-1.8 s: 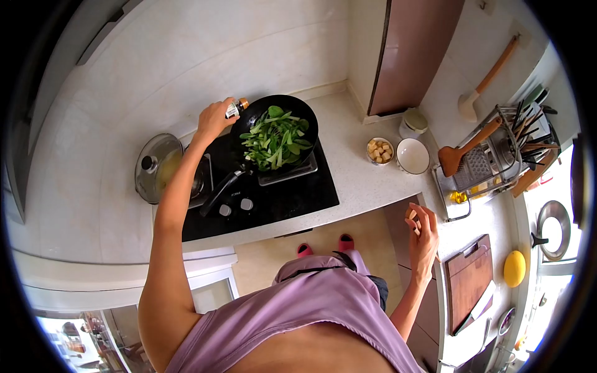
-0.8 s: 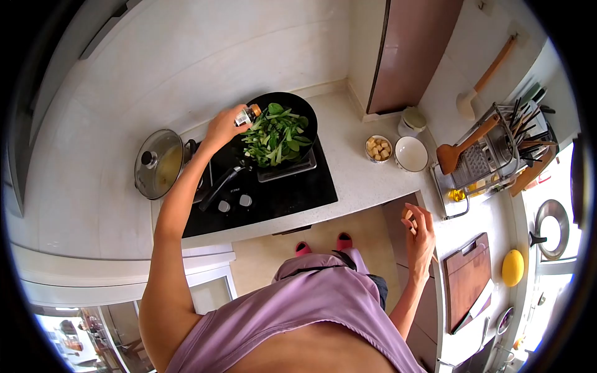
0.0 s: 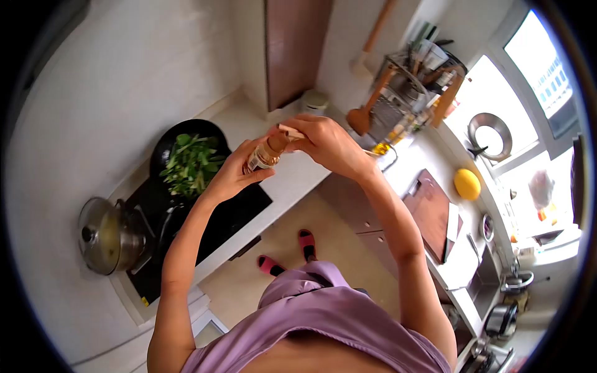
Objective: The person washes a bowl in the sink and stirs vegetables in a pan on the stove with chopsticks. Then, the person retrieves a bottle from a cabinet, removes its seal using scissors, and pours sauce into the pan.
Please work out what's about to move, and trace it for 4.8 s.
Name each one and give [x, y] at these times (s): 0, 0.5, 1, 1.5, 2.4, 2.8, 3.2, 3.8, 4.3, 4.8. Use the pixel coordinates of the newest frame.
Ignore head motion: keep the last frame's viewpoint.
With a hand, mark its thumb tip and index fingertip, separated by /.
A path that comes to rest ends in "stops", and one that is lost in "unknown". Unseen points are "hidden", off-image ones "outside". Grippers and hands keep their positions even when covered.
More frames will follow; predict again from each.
small spice bottle with brown cap: [266, 154] [445, 164] [415, 133] [412, 151] hidden hidden hidden hidden hidden hidden
pair of wooden chopsticks: [293, 132] hidden hidden hidden [330, 367] [348, 371] [342, 365] [279, 320] [226, 278] [221, 276]
black-framed cabinet door: [216, 272] [216, 272] [216, 272] [216, 272] [188, 312] [196, 329] [194, 333] [184, 334] stops
left hand: [273, 173]/[270, 139] [426, 179]/[421, 161] [409, 136]/[391, 128] [260, 286]/[261, 284] [187, 312]/[185, 309] [190, 329]/[185, 329] [186, 343]/[180, 340] [226, 314]/[220, 308] [216, 276]/[212, 272] [172, 259]/[161, 260]
right hand: [288, 148]/[276, 127] [444, 172]/[450, 166] [459, 230]/[459, 229] [410, 253]/[409, 252] [325, 367]/[327, 364] [342, 372]/[343, 371] [325, 362]/[330, 361] [270, 318]/[266, 317] [221, 278]/[222, 276] [209, 274]/[211, 272]

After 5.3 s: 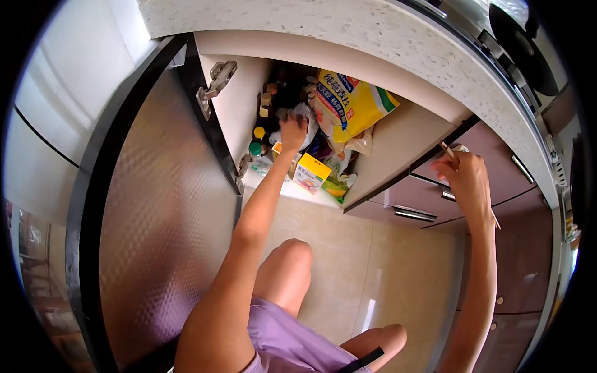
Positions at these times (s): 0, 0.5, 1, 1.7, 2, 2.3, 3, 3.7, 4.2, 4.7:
pair of wooden chopsticks: [471, 185] [471, 178] [469, 176] [462, 165] [457, 157] [456, 157] [469, 179] [470, 177] [477, 185] [404, 288]
crumpled clear plastic bag: [298, 125] [297, 128] [288, 134] [289, 131] [288, 123] [299, 124] [297, 127] stops
yellow sauce bottle with green cap: hidden hidden hidden hidden hidden hidden hidden hidden [290, 75] [358, 287]
left hand: [299, 113]/[286, 108] [305, 127]/[291, 121] [291, 147]/[285, 137] [292, 145]/[284, 133] [294, 124]/[288, 111] [301, 124]/[297, 110] [316, 80]/[312, 76] [307, 76]/[301, 72] [285, 77]/[271, 56] [360, 292]/[357, 265]
right hand: [438, 165]/[441, 167] [442, 164]/[442, 165] [442, 164]/[443, 167] [441, 164]/[442, 167] [441, 164]/[441, 168] [440, 165]/[441, 167] [443, 168]/[439, 163] [441, 163]/[439, 159] [441, 154]/[439, 158] [353, 305]/[380, 255]

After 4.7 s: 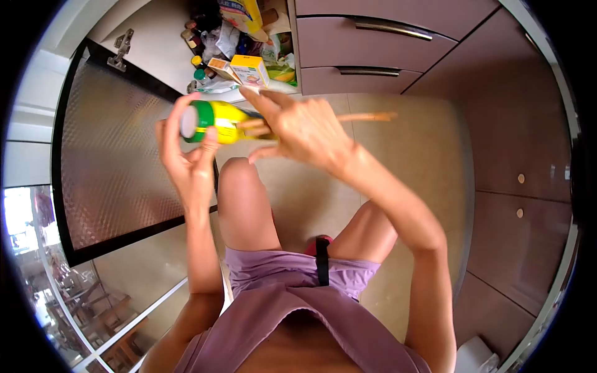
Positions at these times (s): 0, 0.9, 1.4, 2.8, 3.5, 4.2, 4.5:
pair of wooden chopsticks: [317, 122] [489, 148] [552, 199] hidden hidden hidden hidden
black-framed cabinet door: [126, 154] [169, 112] [228, 34] [374, 25] stops
yellow sauce bottle with green cap: [229, 123] [464, 127] [544, 162] hidden hidden hidden hidden
left hand: [216, 122]/[195, 96] [230, 195]/[131, 229] [328, 16]/outside unknown
right hand: [259, 153]/[251, 88] [472, 122]/[468, 97] [539, 181]/[545, 149] unknown

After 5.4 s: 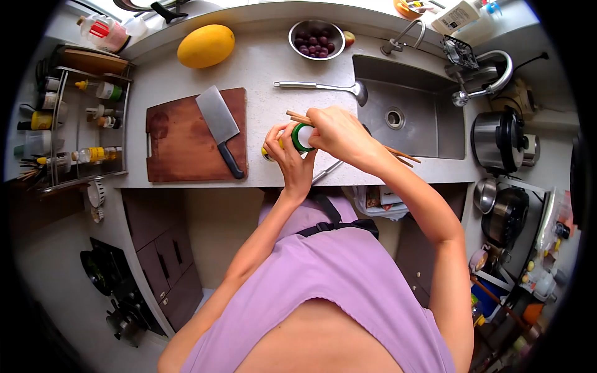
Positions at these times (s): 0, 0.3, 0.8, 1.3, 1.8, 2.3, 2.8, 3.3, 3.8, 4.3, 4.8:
pair of wooden chopsticks: [353, 138] [340, 131] [309, 109] [301, 105] [306, 107] [308, 104] [366, 135] [350, 160] [330, 179] [336, 185] [344, 184]
yellow sauce bottle with green cap: [289, 142] [291, 137] [277, 139] [276, 135] [279, 134] [278, 133] [283, 133] [304, 174] [308, 185] [312, 187] [319, 192]
left hand: [318, 142]/[296, 123] [303, 135]/[278, 119] [292, 145]/[284, 124] [295, 146]/[284, 122] [293, 147]/[285, 122] [290, 146]/[287, 120] [296, 145]/[284, 114] [268, 144]/[279, 116] [273, 164]/[286, 121] [296, 171]/[286, 123] [302, 200]/[288, 127]
right hand: [317, 133]/[319, 128] [309, 132]/[302, 119] [292, 146]/[284, 143] [289, 142]/[282, 137] [294, 141]/[290, 139] [299, 141]/[297, 139] [350, 140]/[356, 135] [334, 197]/[320, 149] [318, 208]/[298, 186] [322, 209]/[316, 187] [331, 207]/[310, 187]

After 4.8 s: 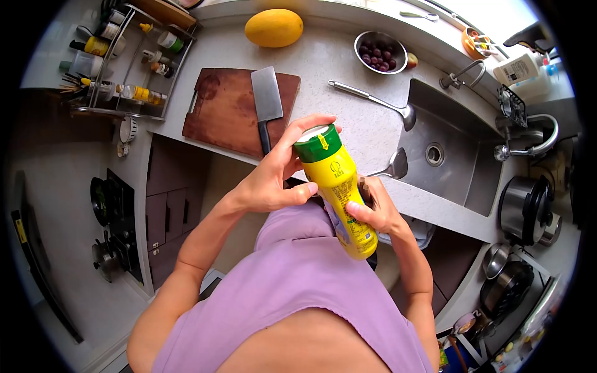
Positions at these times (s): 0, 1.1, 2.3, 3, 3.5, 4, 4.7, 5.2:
pair of wooden chopsticks: [364, 191] [353, 195] [350, 193] [345, 194] [344, 194] [336, 156] [414, 178] [409, 194]
yellow sauce bottle with green cap: [337, 188] [332, 187] [334, 175] [335, 181] [334, 186] [325, 147] [311, 131] [311, 130]
left hand: [317, 188]/[327, 116] [314, 186]/[324, 113] [303, 159]/[308, 130] [306, 140]/[308, 120] [293, 146]/[291, 140] [309, 145]/[311, 101] [313, 142]/[297, 114] [274, 146]/[257, 136]
right hand: [344, 208]/[331, 185] [335, 210]/[330, 180] [330, 202]/[338, 171] [329, 198]/[340, 177] [329, 198]/[337, 182] [321, 171]/[325, 135] [384, 179]/[386, 170] [379, 208]/[383, 185]

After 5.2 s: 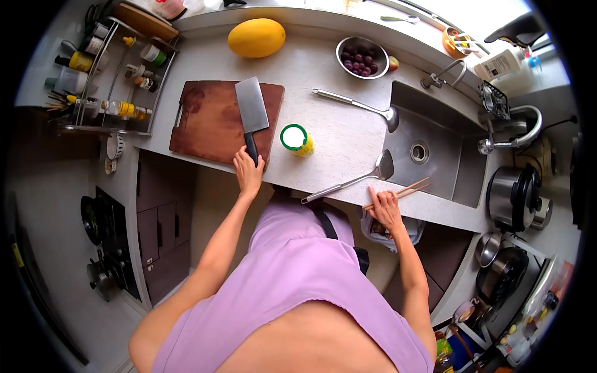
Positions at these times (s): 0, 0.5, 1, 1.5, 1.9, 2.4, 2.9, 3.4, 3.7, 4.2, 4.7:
yellow sauce bottle with green cap: [298, 141] [298, 141] [298, 141] [301, 141] [324, 148] [335, 145] [319, 144] [308, 158] [291, 167] [291, 160] [300, 164]
cleaver with black handle: [251, 115] [237, 116] [200, 111] [402, 119] [328, 109] [328, 100] [312, 98] [337, 110] [279, 113] [265, 111] [265, 111]
left hand: [261, 156]/[245, 147] [251, 155]/[239, 149] [270, 183]/[253, 170] [294, 160]/[311, 135] [333, 157]/[319, 132] [337, 150]/[329, 130] [337, 142]/[328, 131] [318, 164]/[310, 143] [303, 173]/[289, 152] [308, 163]/[288, 144] [300, 163]/[289, 145]
right hand: [368, 210]/[371, 187] [365, 208]/[367, 190] [231, 178]/[241, 163] [389, 176]/[381, 181] [330, 167]/[326, 171] [328, 155]/[331, 158] [327, 148]/[338, 146] [350, 145]/[367, 146] [294, 129]/[303, 119] [281, 156]/[289, 147] [293, 134]/[298, 139]

